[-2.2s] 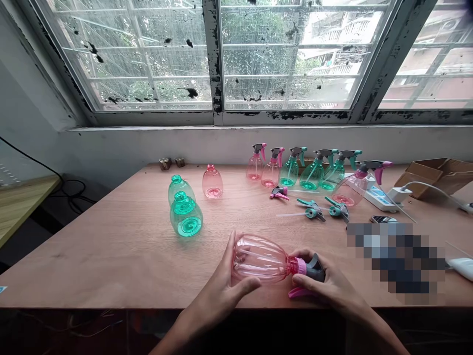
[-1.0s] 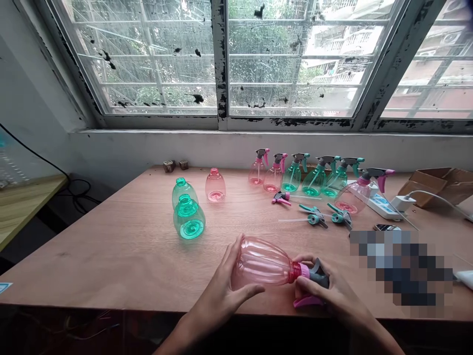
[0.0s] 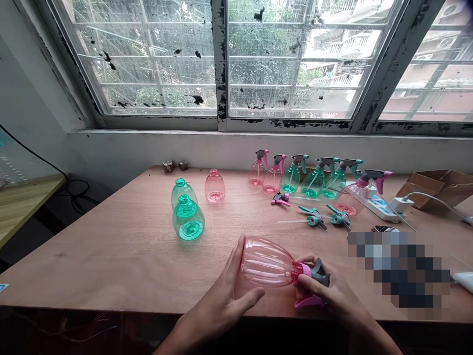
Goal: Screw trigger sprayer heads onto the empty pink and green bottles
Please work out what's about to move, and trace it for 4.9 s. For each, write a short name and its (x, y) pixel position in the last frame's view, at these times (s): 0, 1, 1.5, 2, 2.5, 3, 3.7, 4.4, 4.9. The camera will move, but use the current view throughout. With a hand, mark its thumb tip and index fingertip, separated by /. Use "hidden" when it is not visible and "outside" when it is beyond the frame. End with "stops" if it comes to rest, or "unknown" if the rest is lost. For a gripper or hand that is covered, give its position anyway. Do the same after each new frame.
left hand: (261, 290)/(242, 237) (262, 285)/(245, 234) (265, 291)/(246, 235) (261, 280)/(244, 234) (268, 304)/(245, 235) (260, 281)/(240, 236) (262, 278)/(243, 238) (263, 290)/(244, 236) (263, 290)/(248, 238)
right hand: (297, 274)/(296, 268) (302, 267)/(297, 269) (304, 265)/(298, 275) (297, 274)/(295, 270) (298, 280)/(295, 270) (293, 286)/(290, 268) (298, 289)/(296, 271) (301, 269)/(295, 268) (303, 268)/(297, 267)

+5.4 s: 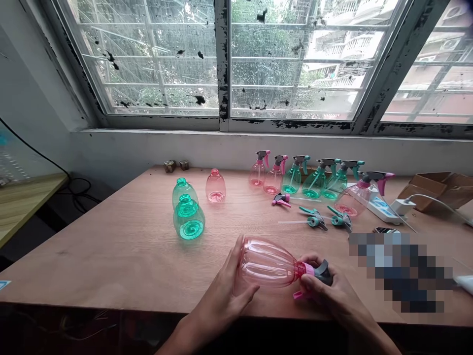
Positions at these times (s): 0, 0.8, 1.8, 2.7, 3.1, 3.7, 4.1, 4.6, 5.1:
left hand: (259, 288)/(243, 235) (264, 294)/(245, 237) (266, 300)/(240, 234) (267, 306)/(241, 236) (265, 293)/(239, 233) (263, 287)/(246, 238) (265, 295)/(242, 238) stops

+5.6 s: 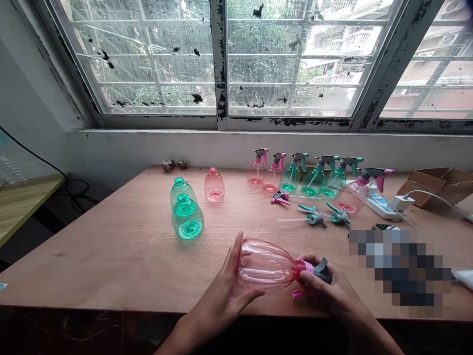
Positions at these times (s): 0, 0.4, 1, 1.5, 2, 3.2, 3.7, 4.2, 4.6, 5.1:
left hand: (261, 292)/(241, 234) (261, 294)/(241, 234) (263, 297)/(238, 234) (265, 295)/(238, 233) (268, 305)/(241, 235) (268, 302)/(238, 232) (266, 298)/(242, 234) (263, 293)/(241, 233) stops

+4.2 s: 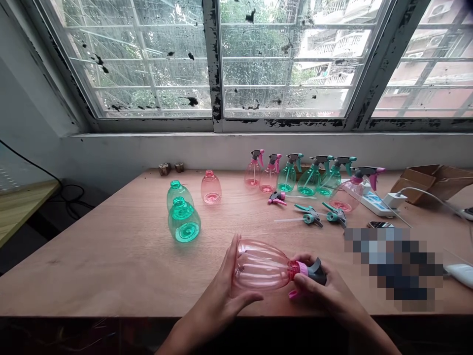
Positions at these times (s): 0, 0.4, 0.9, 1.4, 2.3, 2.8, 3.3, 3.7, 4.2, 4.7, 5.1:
pink ribbed bottle: (262, 265) (262, 266) (263, 267) (265, 268) (264, 264) (265, 267) (264, 264) (265, 263) (265, 258) (259, 252) (256, 252)
pink and grey trigger sprayer head: (313, 272) (313, 273) (313, 273) (315, 273) (314, 273) (315, 273) (315, 273) (315, 272) (315, 267) (312, 261) (310, 263)
left hand: (260, 295)/(237, 235) (260, 298)/(237, 237) (259, 296)/(238, 236) (260, 298)/(240, 235) (261, 296)/(238, 234) (259, 295)/(240, 237) (262, 294)/(240, 235) (256, 283)/(242, 238) (255, 279)/(240, 235) (248, 268)/(236, 231) (247, 264)/(237, 233)
right hand: (295, 276)/(292, 267) (295, 276)/(292, 268) (296, 277)/(292, 267) (296, 274)/(292, 266) (296, 276)/(294, 272) (297, 275)/(295, 272) (297, 273)/(294, 270) (297, 269)/(294, 267) (298, 264)/(295, 266) (297, 251)/(294, 260) (296, 255)/(290, 262)

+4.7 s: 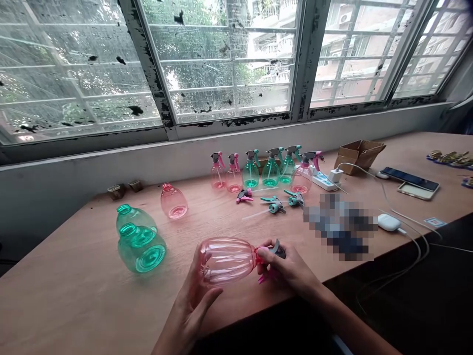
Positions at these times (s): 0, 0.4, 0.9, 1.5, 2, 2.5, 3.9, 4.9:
pink ribbed bottle: (228, 260) (225, 261) (233, 267) (233, 271) (234, 274) (234, 275) outside (231, 323)
pink and grey trigger sprayer head: (273, 254) (272, 257) (278, 259) (277, 263) (278, 267) (278, 266) (283, 307) (283, 294)
left hand: (217, 282)/(201, 246) (216, 278)/(204, 247) (221, 288)/(204, 256) (218, 298)/(199, 268) (213, 305)/(194, 280) (216, 303)/(203, 274) (187, 348)/(203, 305) (224, 341)/(203, 288)
right hand: (258, 250)/(260, 258) (257, 255)/(257, 262) (265, 248)/(266, 271) (263, 251)/(265, 276) (264, 258)/(267, 280) (264, 254)/(266, 280) (264, 283)/(270, 310) (271, 272)/(275, 293)

